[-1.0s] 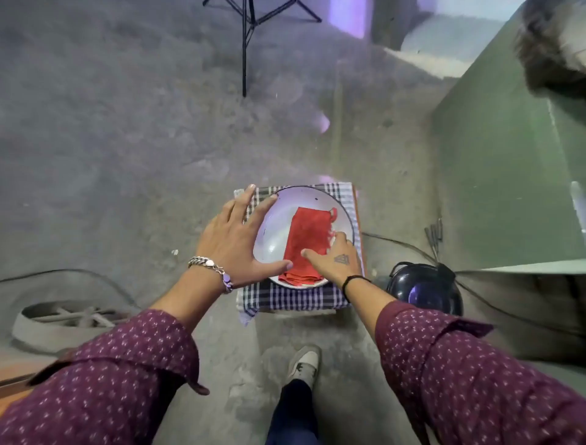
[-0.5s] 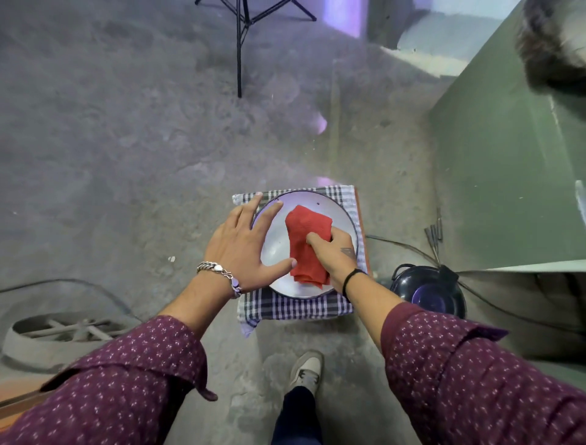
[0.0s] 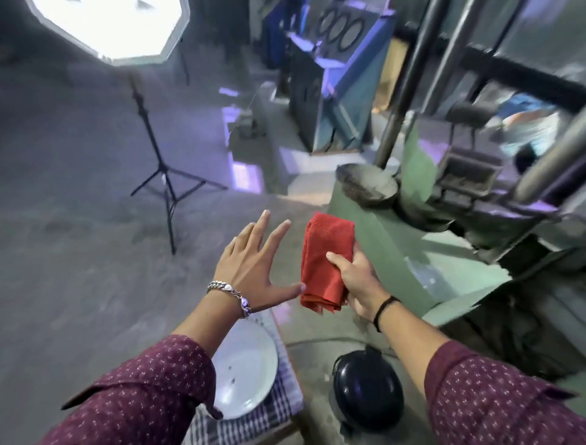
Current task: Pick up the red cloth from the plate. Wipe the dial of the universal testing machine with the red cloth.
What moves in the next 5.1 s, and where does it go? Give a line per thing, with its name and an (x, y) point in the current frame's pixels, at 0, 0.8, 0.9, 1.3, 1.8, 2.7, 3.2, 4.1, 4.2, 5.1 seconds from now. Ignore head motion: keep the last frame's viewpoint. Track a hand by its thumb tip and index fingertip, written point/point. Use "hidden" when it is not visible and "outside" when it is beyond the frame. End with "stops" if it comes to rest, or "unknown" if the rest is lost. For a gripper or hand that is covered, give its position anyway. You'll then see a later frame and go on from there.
red cloth: (326, 261) outside hidden hidden hidden hidden hidden hidden hidden hidden

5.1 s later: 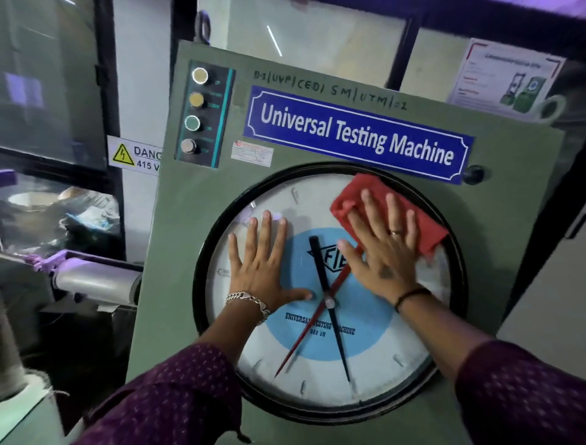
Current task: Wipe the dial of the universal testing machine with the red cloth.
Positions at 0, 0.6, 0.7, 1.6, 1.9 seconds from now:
red cloth: (388, 217) (350, 237) (379, 243) (319, 268) (141, 339)
left hand: (316, 295)/(275, 222) (313, 293)/(272, 222) (313, 294)/(272, 222) (223, 377)/(213, 238) outside
right hand: (337, 243)/(343, 207) (331, 276)/(318, 242) (352, 274)/(340, 240) (334, 292)/(304, 264) (171, 367)/(120, 335)

